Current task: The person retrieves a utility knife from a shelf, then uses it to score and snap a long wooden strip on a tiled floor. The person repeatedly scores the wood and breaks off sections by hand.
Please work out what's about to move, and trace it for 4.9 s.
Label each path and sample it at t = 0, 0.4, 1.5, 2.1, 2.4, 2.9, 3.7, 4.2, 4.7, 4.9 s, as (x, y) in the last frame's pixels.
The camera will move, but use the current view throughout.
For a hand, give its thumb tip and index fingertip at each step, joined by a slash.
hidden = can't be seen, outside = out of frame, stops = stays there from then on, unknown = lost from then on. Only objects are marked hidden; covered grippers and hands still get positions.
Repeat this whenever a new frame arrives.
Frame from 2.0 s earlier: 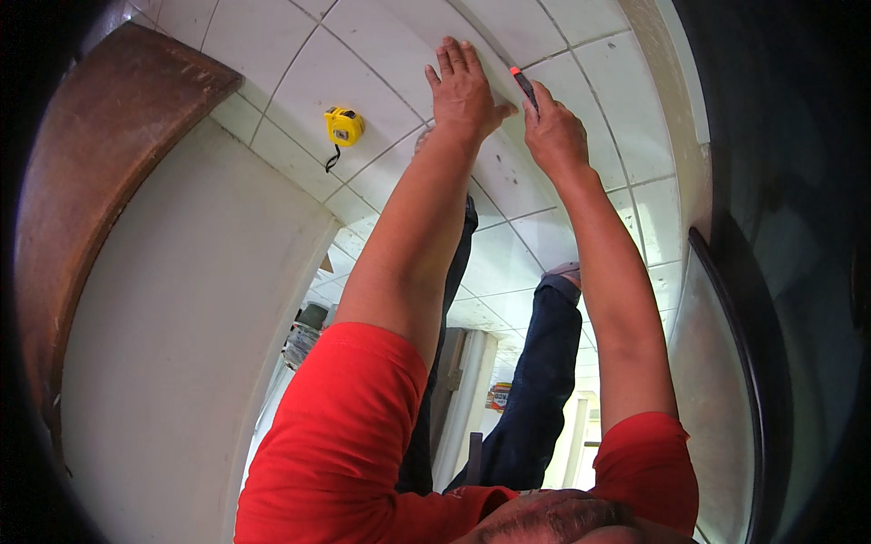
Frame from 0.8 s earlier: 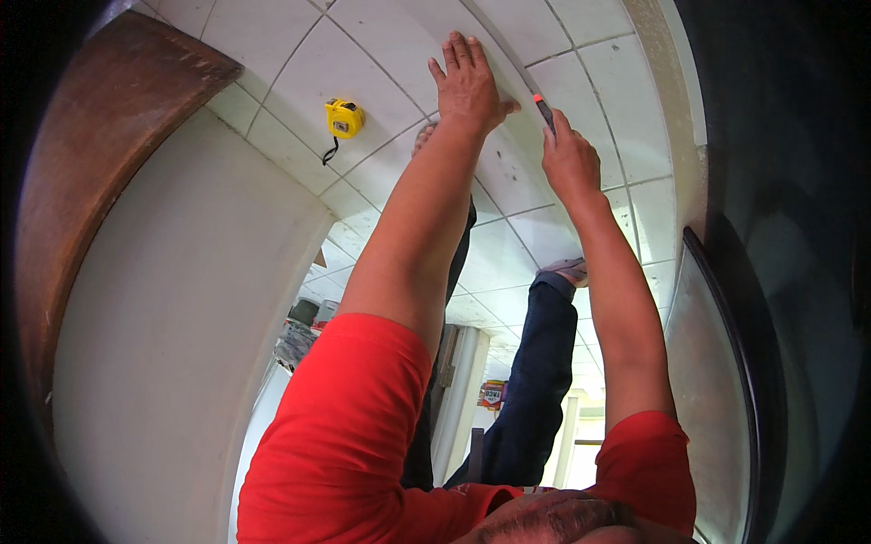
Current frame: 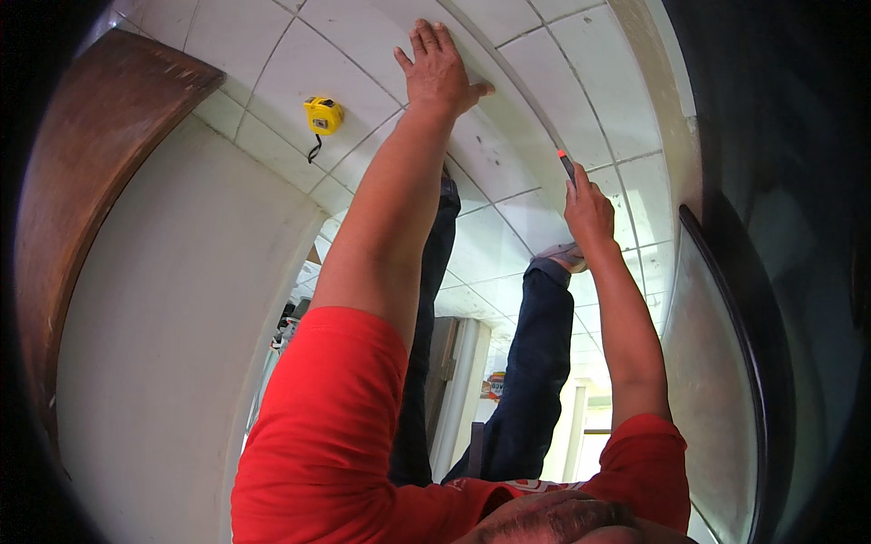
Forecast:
black and orange utility knife: (568, 166) (592, 212) (590, 209) (586, 199) (600, 232) (620, 279) (625, 273) (620, 273) (634, 317) (637, 323)
right hand: (569, 186)/(577, 164) (591, 230)/(601, 212) (591, 228)/(600, 211) (588, 216)/(594, 204) (600, 249)/(606, 236) (619, 291)/(626, 278) (624, 283)/(629, 276) (619, 283)/(625, 274) (633, 327)/(639, 317) (635, 331)/(641, 321)

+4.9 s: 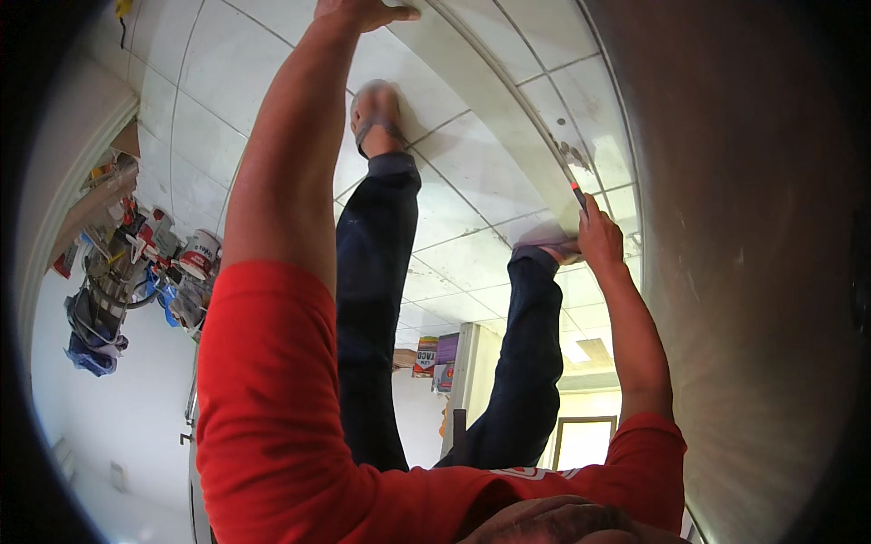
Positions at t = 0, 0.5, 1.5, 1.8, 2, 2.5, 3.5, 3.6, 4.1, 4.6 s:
black and orange utility knife: (580, 197) (576, 188) (582, 195) (608, 251) (618, 278) (629, 349) (602, 368) (601, 368) (586, 325) (598, 283)
left hand: (408, 13)/outside (546, 172)/(509, 105) (538, 170)/(511, 105) (534, 166)/(505, 103) (532, 164)/(506, 101) (534, 163)/(501, 102) (517, 302)/(497, 269) (517, 303)/(498, 270) (532, 287)/(533, 251) (582, 268)/(602, 251)
right hand: (580, 215)/(587, 195) (577, 205)/(586, 188) (583, 211)/(589, 199) (607, 261)/(612, 246) (616, 288)/(621, 274) (623, 359)/(631, 352) (597, 372)/(603, 369) (594, 372)/(598, 369) (579, 329)/(580, 325) (593, 287)/(595, 283)

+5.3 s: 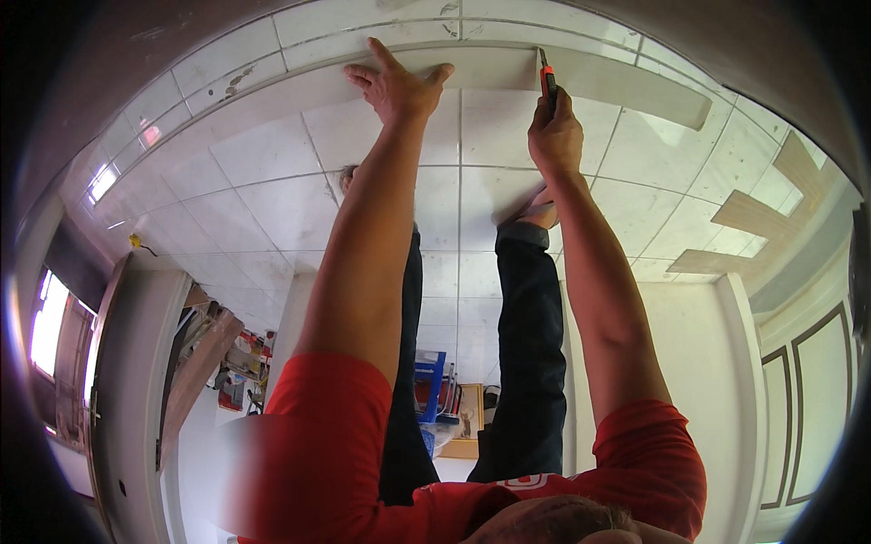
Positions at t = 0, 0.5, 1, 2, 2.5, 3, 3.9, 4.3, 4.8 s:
black and orange utility knife: (548, 84) (545, 85) (537, 117) (572, 72) (580, 75) (600, 68) (559, 228) (539, 231) (537, 217)
long pale straightedge strip: (283, 98) (283, 98) (283, 98) (295, 120) (263, 158) stops
long wood-look plank: (626, 86) (626, 86) (626, 86) (626, 86) (364, 92) (345, 101) (308, 113) (277, 134) (217, 157)
left hand: (450, 71)/(364, 44) (447, 72)/(362, 42) (449, 71)/(369, 45) (420, 133)/(418, 93) (413, 106)/(399, 113) (359, 100)/(394, 93) (311, 110)/(345, 95) (288, 108)/(325, 95) (278, 100)/(308, 96)
right hand: (541, 101)/(549, 93) (535, 101)/(547, 99) (530, 132)/(540, 129) (577, 94)/(589, 66) (580, 99)/(592, 72) (573, 94)/(605, 80) (562, 224)/(556, 213) (549, 213)/(533, 202) (565, 204)/(538, 168)

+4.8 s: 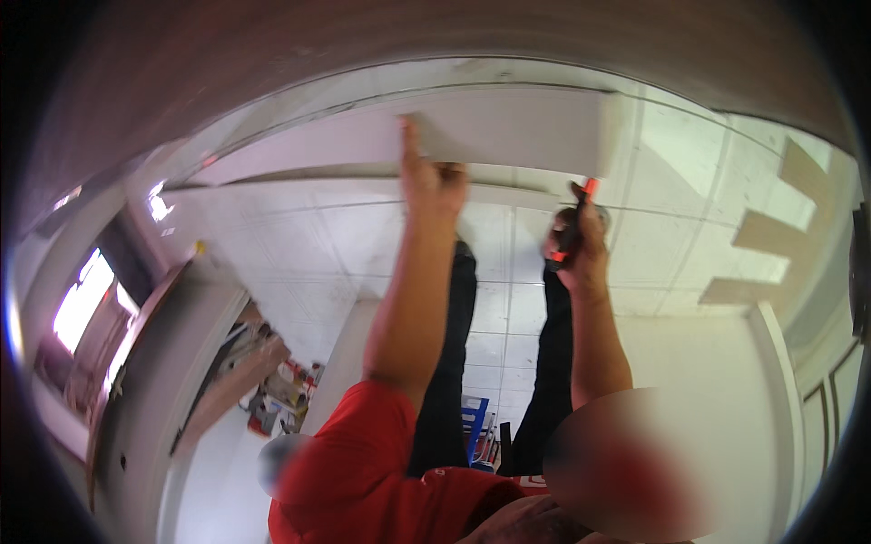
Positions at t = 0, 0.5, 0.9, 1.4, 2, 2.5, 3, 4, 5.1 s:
black and orange utility knife: (574, 220) (575, 234) (566, 230) (564, 169) (566, 152) (582, 152) (604, 182) (522, 129) (512, 236)
long wood-look plank: (381, 133) (332, 159) (363, 133) (397, 111) (395, 104) (388, 105) (373, 117) (337, 217) (351, 237)
short plank offcut: hidden hidden hidden hidden hidden hidden (586, 156) (488, 115) (410, 119)
left hand: (406, 120)/(424, 122) (429, 127)/(445, 128) (453, 114)/(447, 110) (474, 96)/(463, 98) (461, 93)/(449, 93) (459, 87)/(448, 86) (447, 99)/(446, 100) (462, 242)/(473, 236) (424, 266)/(472, 248)
right hand: (593, 208)/(574, 187) (580, 219)/(575, 214) (556, 227)/(564, 216) (562, 160)/(553, 162) (573, 127)/(563, 129) (577, 156)/(568, 150) (585, 188)/(601, 193) (534, 137)/(526, 119) (491, 281)/(502, 262)

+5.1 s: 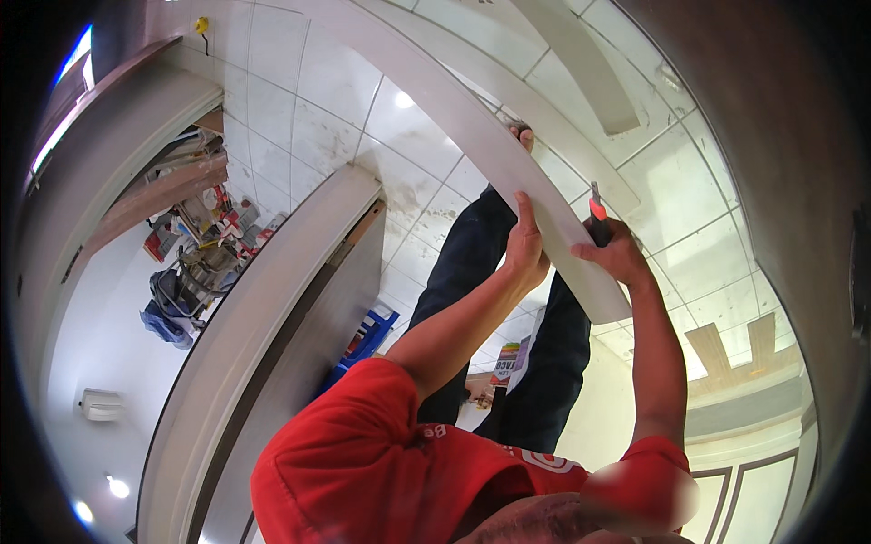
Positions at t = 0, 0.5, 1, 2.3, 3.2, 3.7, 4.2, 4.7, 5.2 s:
black and orange utility knife: (599, 220) (613, 226) (638, 184) (692, 179) (677, 212) stops
long wood-look plank: (456, 109) (426, 66) (433, 26) outside (459, 8) (460, 1) stops
left hand: (515, 191)/(555, 202) (525, 241)/(542, 249) (493, 338)/(501, 313) (565, 38)/(553, 20) (540, 60)/(555, 61) (549, 60)/(566, 60) (559, 53)/(580, 53) stops
right hand: (572, 251)/(580, 236) (590, 244)/(596, 227) (630, 199)/(638, 185) (679, 186)/(695, 186) (634, 150)/(642, 150) (638, 138)/(644, 137) stops

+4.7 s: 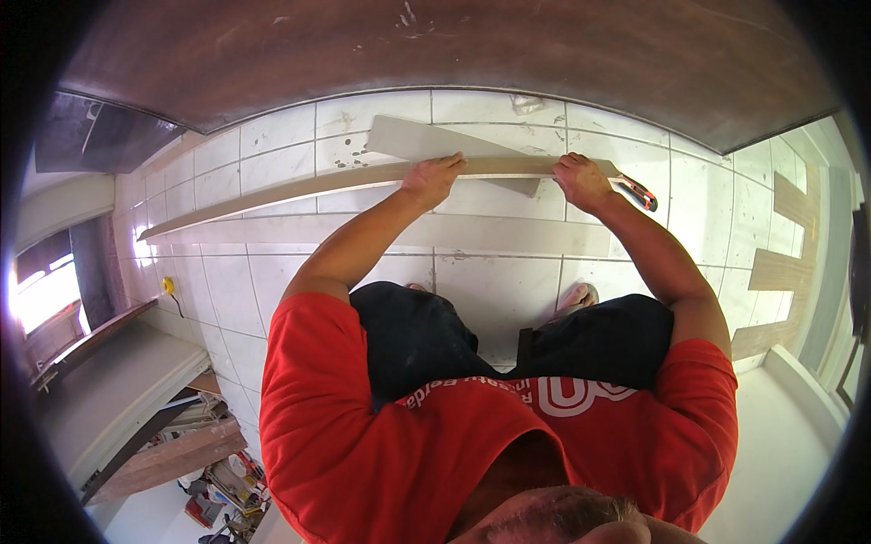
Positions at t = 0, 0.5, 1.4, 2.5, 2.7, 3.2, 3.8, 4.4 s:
left hand: (446, 176)/(462, 162) (448, 177)/(462, 162) (449, 167)/(460, 156) (455, 168)/(463, 156) (453, 169)/(460, 157) (465, 175)/(471, 161) (460, 179)/(470, 165) (481, 182)/(486, 172)
right hand: (561, 179)/(561, 177) (559, 186)/(560, 175) (584, 169)/(588, 164) (610, 174)/(607, 157) (568, 176)/(565, 147) (532, 178)/(536, 167) (532, 185)/(535, 175) (515, 183)/(515, 178)

